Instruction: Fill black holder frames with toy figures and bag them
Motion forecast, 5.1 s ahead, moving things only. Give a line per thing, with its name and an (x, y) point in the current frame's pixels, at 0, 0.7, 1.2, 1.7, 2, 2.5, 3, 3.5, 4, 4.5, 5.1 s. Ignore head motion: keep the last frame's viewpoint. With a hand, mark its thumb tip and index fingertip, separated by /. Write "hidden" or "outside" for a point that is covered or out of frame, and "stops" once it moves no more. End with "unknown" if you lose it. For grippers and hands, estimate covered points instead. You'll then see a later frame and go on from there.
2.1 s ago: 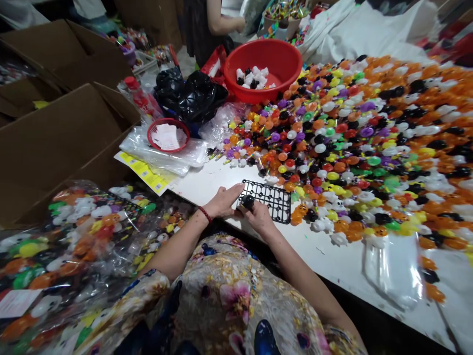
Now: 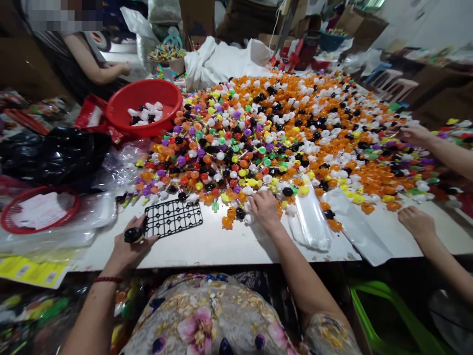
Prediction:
orange toy figure: (228, 219) (228, 219) (223, 226) (224, 243) (227, 247) (231, 244) (237, 227) (237, 227) hidden hidden hidden
orange-capped toy stick: hidden (246, 198) (238, 243) (229, 250) (231, 252) (235, 248) (248, 234) (248, 234) hidden hidden hidden
yellow toy figure on a stick: hidden hidden hidden hidden hidden hidden hidden hidden (228, 227) (216, 231) (216, 231)
orange toy figure: hidden hidden hidden hidden hidden hidden (224, 210) (224, 212) (207, 218) (202, 216) (203, 216)
left hand: (153, 232)/(148, 215) (207, 251)/(209, 241) (225, 226)/(220, 225) (223, 237)/(222, 235) (226, 239)/(226, 239) (230, 234)/(227, 241) (227, 215)/(228, 211) (225, 203)/(222, 208) (201, 202)/(207, 216) (202, 210)/(197, 214) (202, 207)/(202, 212)
right hand: (250, 197)/(248, 196) (241, 200)/(239, 194) (235, 249)/(232, 236) (230, 257)/(225, 239) (232, 256)/(228, 243) (234, 248)/(233, 245) (255, 215)/(250, 210) (256, 189)/(252, 186) (229, 235)/(232, 245) (230, 211)/(227, 213) (221, 194)/(223, 194)

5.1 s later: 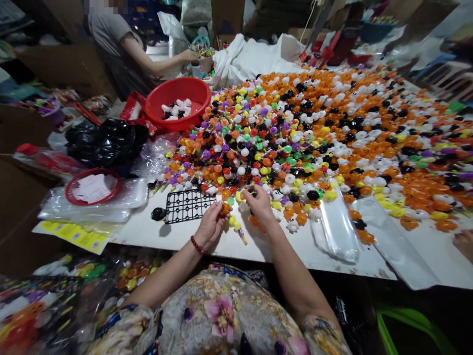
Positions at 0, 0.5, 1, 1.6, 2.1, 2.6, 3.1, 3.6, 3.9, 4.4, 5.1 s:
orange toy figure: (225, 209) (239, 220) (257, 224) hidden hidden hidden hidden hidden hidden hidden hidden
orange-capped toy stick: (249, 189) (254, 218) (272, 229) hidden hidden hidden hidden hidden hidden hidden hidden
yellow toy figure: hidden hidden hidden (223, 192) (222, 204) (234, 217) (238, 225) (244, 225) hidden hidden hidden
red-capped toy stick: hidden hidden hidden hidden (237, 205) (244, 219) (246, 229) (251, 230) hidden hidden hidden
orange toy figure: hidden hidden hidden hidden hidden (224, 201) (224, 201) (224, 201) (225, 199) (210, 197) (229, 213)
green-capped toy stick: hidden hidden hidden hidden hidden hidden (231, 205) (231, 205) (231, 205) (229, 199) (239, 220)
left hand: (225, 200)/(223, 206) (238, 208)/(236, 218) (244, 210)/(246, 218) (228, 192)/(226, 187) (221, 195)/(221, 201) (234, 206)/(233, 211) (241, 213)/(239, 222) (242, 210)/(242, 221) (225, 202)/(226, 196) (216, 198)/(213, 195) (237, 210)/(232, 212)
right hand: (243, 190)/(244, 191) (248, 217)/(251, 218) (272, 224)/(269, 227) (241, 192)/(237, 193) (242, 210)/(234, 204) (247, 222)/(240, 216) (248, 232)/(240, 225) (254, 229)/(246, 221) (267, 211)/(264, 199) (232, 203)/(226, 202) (241, 223)/(236, 221)

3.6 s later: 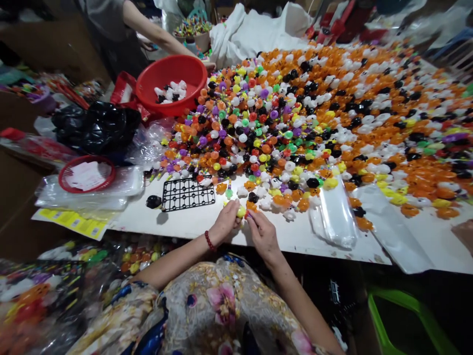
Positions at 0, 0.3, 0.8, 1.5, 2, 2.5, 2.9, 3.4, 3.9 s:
orange toy figure: (221, 188) (222, 187) (206, 184) (226, 200) (231, 202) (231, 201) hidden hidden hidden
green-capped toy stick: (229, 192) (229, 192) (226, 187) (236, 207) (240, 206) (241, 206) (230, 202) hidden hidden
left hand: (239, 197)/(240, 209) (223, 190)/(223, 184) (212, 186)/(210, 183) (234, 198)/(229, 199) (237, 199)/(234, 202) (232, 194)/(230, 202) (226, 192)/(221, 191) (232, 182)/(228, 178) (228, 186)/(223, 182)
right hand: (251, 216)/(244, 208) (265, 199)/(262, 187) (230, 191)/(224, 190) (238, 211)/(233, 208) (243, 210)/(236, 204) (245, 213)/(241, 208) (247, 193)/(243, 188) (235, 186)/(229, 180) (236, 162)/(236, 163)

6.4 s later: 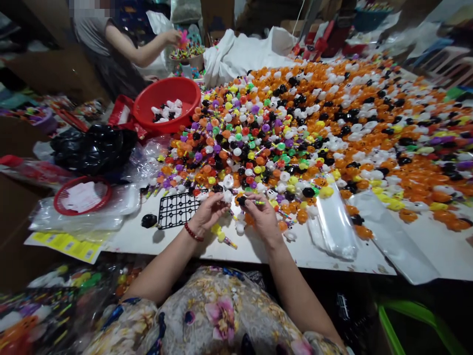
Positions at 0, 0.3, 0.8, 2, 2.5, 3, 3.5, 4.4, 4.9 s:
white toy figure: (227, 197) (232, 205) (237, 214) hidden hidden hidden hidden hidden hidden
black-capped toy stick: (245, 201) (246, 206) (248, 218) hidden hidden hidden hidden hidden hidden
black-capped toy stick: hidden hidden hidden (242, 192) (236, 212) (240, 218) hidden hidden hidden
white toy figure: hidden hidden hidden hidden hidden hidden hidden (228, 199) (236, 215)
left hand: (226, 194)/(225, 195) (231, 203)/(232, 204) (238, 212)/(237, 218) (227, 190)/(228, 184) (230, 201)/(230, 210) (231, 197)/(232, 209) (229, 180)/(231, 180) (229, 191)/(228, 196) (238, 209)/(234, 216)
right hand: (246, 201)/(249, 199) (245, 205)/(246, 203) (239, 218)/(241, 218) (245, 195)/(238, 189) (240, 213)/(231, 209) (244, 218)/(235, 213) (236, 183)/(233, 184) (238, 202)/(231, 196) (240, 222)/(233, 219)

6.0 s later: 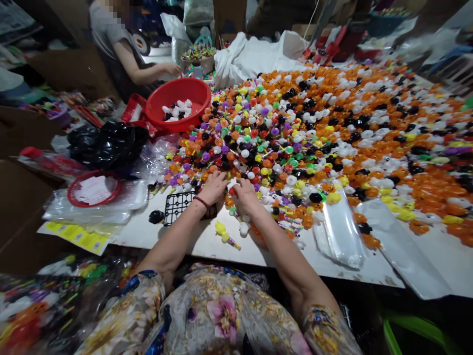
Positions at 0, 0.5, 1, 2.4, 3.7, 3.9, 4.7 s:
black toy figure: hidden (227, 182) (241, 202) hidden hidden hidden hidden
red-capped toy stick: (233, 191) (248, 202) (251, 207) hidden hidden hidden hidden
black toy figure: hidden hidden hidden hidden (244, 200) (247, 203) (251, 212)
yellow-capped toy stick: hidden hidden hidden hidden (254, 205) (255, 208) (262, 214)
left hand: (225, 190)/(228, 190) (233, 177)/(228, 181) (243, 194)/(236, 201) (227, 193)/(226, 194) (253, 197)/(246, 197) (255, 198)/(254, 198) (256, 202)/(251, 210)
right hand: (236, 193)/(231, 190) (248, 205)/(243, 203) (252, 212)/(247, 204) (242, 205)/(234, 194) (255, 212)/(253, 198) (258, 215)/(255, 201) (263, 219)/(260, 209)

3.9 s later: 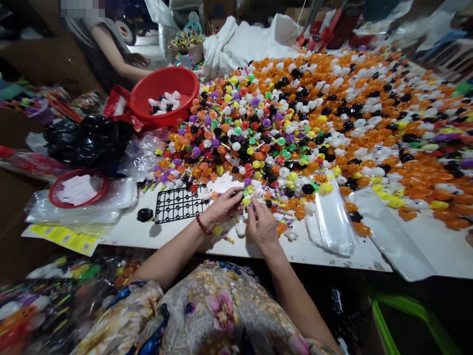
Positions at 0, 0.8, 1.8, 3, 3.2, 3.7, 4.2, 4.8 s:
black toy figure: (238, 196) (242, 205) hidden hidden hidden hidden hidden hidden
yellow toy figure: hidden hidden hidden (191, 201) (195, 200) (204, 209) (207, 211) (212, 218)
orange-capped toy stick: hidden hidden hidden (213, 180) (208, 198) (211, 213) (213, 222) (217, 228)
left hand: (245, 191)/(246, 191) (247, 195)/(243, 203) (228, 178)/(228, 174) (191, 189)/(190, 199) (194, 188)/(194, 197) (205, 198)/(203, 207) (211, 208)/(209, 213) (212, 208)/(209, 214)
right hand: (249, 208)/(246, 194) (255, 212)/(251, 202) (269, 197)/(270, 189) (211, 185)/(208, 178) (208, 202)/(203, 191) (210, 217)/(206, 213) (209, 222)/(215, 224) (210, 221)/(218, 222)

